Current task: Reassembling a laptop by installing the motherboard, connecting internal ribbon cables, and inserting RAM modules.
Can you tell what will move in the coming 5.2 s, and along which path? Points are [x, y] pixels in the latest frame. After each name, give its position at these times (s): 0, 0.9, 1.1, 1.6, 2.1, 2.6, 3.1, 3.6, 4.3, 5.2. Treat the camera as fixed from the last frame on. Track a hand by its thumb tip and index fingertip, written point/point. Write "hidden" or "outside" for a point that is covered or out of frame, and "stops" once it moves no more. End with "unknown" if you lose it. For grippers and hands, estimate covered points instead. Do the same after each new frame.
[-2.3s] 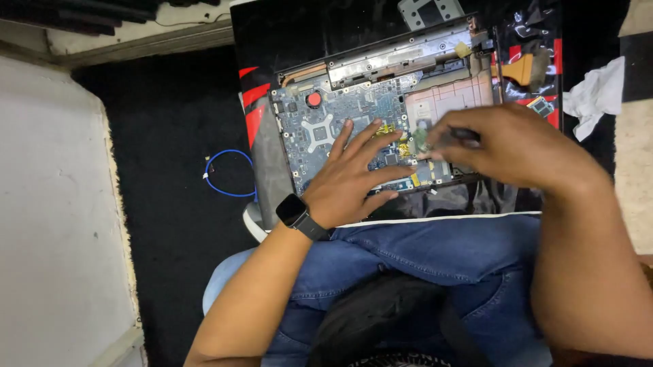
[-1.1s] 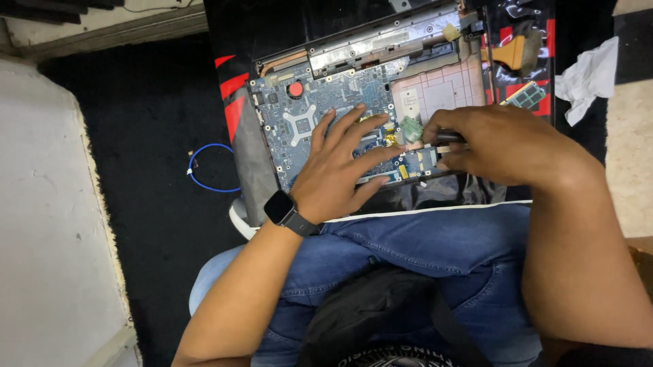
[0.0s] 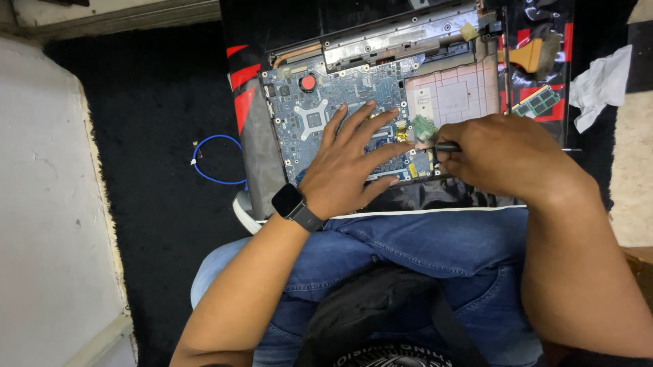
blue laptop motherboard: [337, 117] [337, 117] [337, 117] [337, 117] [337, 117] [337, 117] [337, 117] [337, 117] [337, 117] [348, 129]
black screwdriver: [443, 147] [480, 135] [464, 139] [466, 133] [471, 129] [452, 142] [437, 146] [442, 145] [488, 117] [541, 39]
left hand: [396, 177]/[411, 147] [395, 179]/[411, 145] [396, 179]/[411, 145] [396, 180]/[412, 146] [395, 180]/[410, 145] [394, 179]/[411, 144] [394, 177]/[410, 147] [395, 178]/[411, 147] [388, 177]/[405, 147] [281, 106]/[252, 79]
right hand: [442, 160]/[441, 150] [475, 158]/[482, 154] [464, 164]/[465, 158] [439, 154]/[439, 151] [452, 145]/[455, 132] [445, 157]/[442, 151] [438, 161]/[440, 153] [442, 165]/[437, 156] [461, 139]/[466, 126] [499, 39]/[526, 51]

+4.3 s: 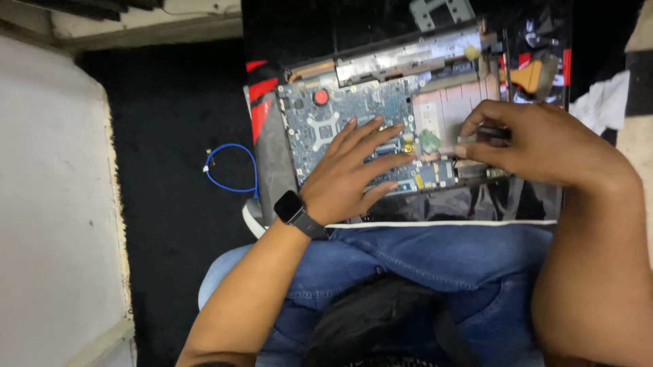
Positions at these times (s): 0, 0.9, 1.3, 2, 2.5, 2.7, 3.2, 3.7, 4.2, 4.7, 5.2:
blue laptop motherboard: [347, 131] [357, 140] [353, 128] [353, 142] [183, 102] [137, 100] hidden hidden hidden [110, 104] [275, 125]
laptop bottom chassis: [400, 117] [399, 120] [402, 99] [407, 119] [236, 33] [162, 44] [117, 119] [130, 130] [126, 125] [108, 37] [329, 79]
black screwdriver: [490, 131] [539, 62] [569, 52] [644, 38] outside outside [548, 75] [608, 30] [478, 63] [461, 73] [489, 57]
orange-handled brush: [529, 75] [529, 75] [529, 75] [529, 75] [529, 75] [529, 75] [508, 73] [570, 1] [513, 37] stops
left hand: [394, 185]/[411, 157] [295, 116]/[269, 91] [279, 104]/[261, 60] [293, 108]/[270, 75] [82, 105]/[95, 57] [81, 113]/[78, 47] [78, 127]/[78, 103] [91, 128]/[89, 106] [86, 122]/[92, 101] [91, 114]/[92, 59] [177, 89]/[173, 65]
right hand: [464, 152]/[469, 140] [500, 61]/[525, 72] [532, 36]/[564, 18] [503, 50]/[525, 70] outside outside [518, 91]/[522, 65] [572, 28]/[582, 7] [465, 71]/[470, 51] [446, 73]/[442, 63] [480, 65]/[489, 64]

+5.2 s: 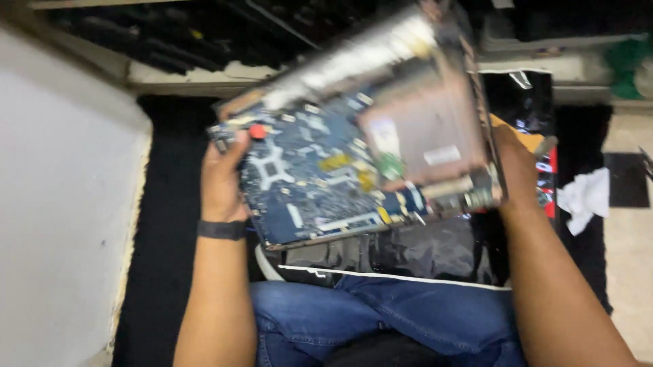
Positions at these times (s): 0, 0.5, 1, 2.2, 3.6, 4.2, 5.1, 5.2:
blue laptop motherboard: [311, 173] [319, 195] [319, 191] hidden [344, 205] [367, 213] [372, 212] [373, 211]
laptop bottom chassis: [362, 143] [361, 186] [360, 175] [404, 152] [415, 202] [416, 199] [387, 194] [387, 194]
black screwdriver: [492, 143] [514, 134] hidden hidden [529, 136] stops
left hand: [245, 135]/[243, 116] [274, 147]/[261, 117] [269, 144]/[263, 123] [247, 156]/[244, 132] [253, 145]/[260, 117] [339, 183]/[327, 143] [377, 229]/[363, 159] [375, 229]/[363, 158]
right hand: [484, 148]/[491, 148] [495, 138]/[503, 119] [515, 147]/[503, 108] [497, 163]/[505, 157] [485, 190]/[464, 192] [543, 210]/[461, 180] [405, 211]/[415, 202] [403, 212]/[414, 203]

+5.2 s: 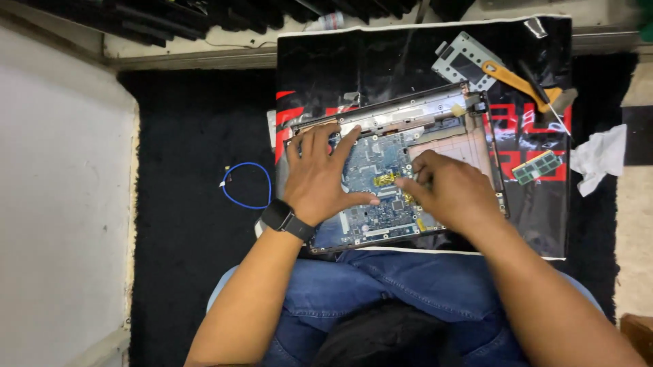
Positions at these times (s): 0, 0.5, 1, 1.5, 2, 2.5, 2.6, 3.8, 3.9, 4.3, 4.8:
blue laptop motherboard: [369, 186] [370, 182] [387, 158] [358, 144] [414, 174] [413, 177] [407, 180] [393, 177] [391, 177] [394, 181] [401, 190]
black screwdriver: [542, 94] [542, 94] [542, 94] [543, 85] [582, 53] [554, 124] [525, 140] [477, 187] [478, 192] [482, 196] [503, 176]
left hand: [373, 204]/[357, 129] [271, 118]/[262, 95] [331, 174]/[328, 179] [321, 168]/[317, 166] [357, 199]/[361, 197] [347, 200]/[359, 152] [338, 195]/[357, 150] [318, 191]/[329, 174] [315, 192]/[333, 164] [301, 169]/[344, 146] [276, 155]/[318, 102]
right hand: [401, 186]/[414, 174] [419, 168]/[424, 159] [462, 143]/[490, 170] [553, 89]/[556, 88] [581, 71]/[590, 62] [553, 130]/[555, 108] [521, 139]/[518, 114] [473, 169]/[468, 157] [481, 158]/[474, 158] [498, 151]/[474, 165] [507, 166]/[496, 145]

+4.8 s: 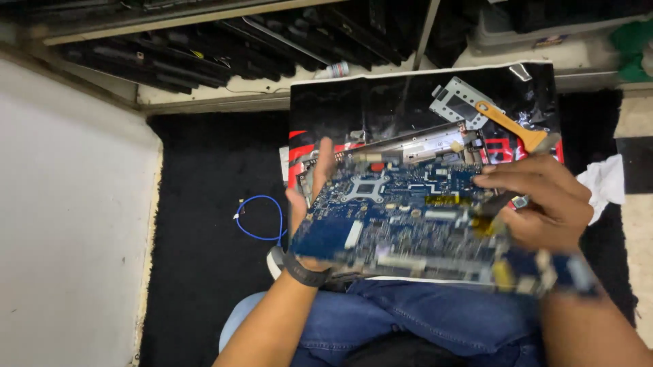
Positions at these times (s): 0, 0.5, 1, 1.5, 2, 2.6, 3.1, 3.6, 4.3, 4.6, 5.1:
blue laptop motherboard: [403, 219] [413, 153] [407, 159] [402, 160] [400, 152] [411, 151] [383, 143] [404, 149] stops
black screwdriver: [495, 206] [499, 152] [485, 138] [535, 133] [473, 159] [478, 139] [513, 166] [453, 209] [490, 190] [487, 191] [490, 195]
left hand: [290, 189]/[326, 142] [360, 196]/[365, 183] [363, 200]/[363, 186] [352, 200]/[352, 184] [325, 207]/[333, 191] [348, 228]/[361, 181] [372, 214]/[364, 172] [385, 224]/[377, 173] [374, 225]/[371, 178] stops
right hand: [500, 197]/[488, 177] [471, 167]/[482, 159] [489, 157]/[494, 138] [513, 145]/[515, 136] [468, 176]/[470, 165] [477, 157]/[471, 154] [539, 170]/[532, 149] [450, 221]/[482, 207] [487, 198]/[523, 190] [478, 206]/[510, 195] [479, 208]/[514, 197]

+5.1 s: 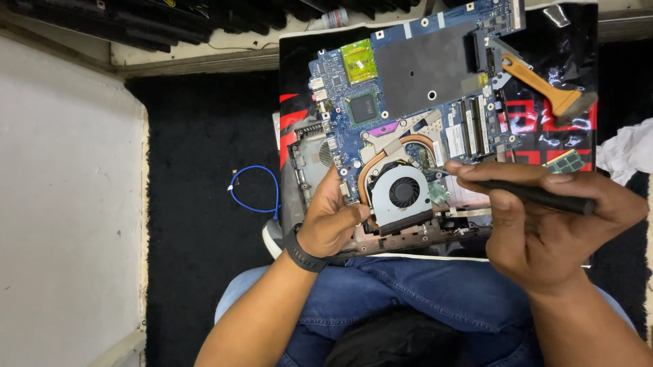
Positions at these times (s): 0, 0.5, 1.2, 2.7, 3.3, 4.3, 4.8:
blue laptop motherboard: [410, 116] [405, 114] [316, 93] [242, 132] [260, 93] [316, 84] [281, 106]
black screwdriver: [515, 189] [496, 186] [400, 282] hidden hidden hidden hidden
left hand: [370, 205]/[366, 149] [371, 203]/[365, 150] [326, 181]/[316, 124] [259, 177]/[243, 140] [284, 173]/[269, 137] [311, 186]/[305, 151] [285, 200]/[272, 179]
right hand: [496, 195]/[545, 185] [487, 194]/[528, 188] [487, 185]/[472, 189] [344, 251]/[362, 239] [343, 253]/[376, 262] [329, 267]/[365, 260] [355, 262]/[375, 251]

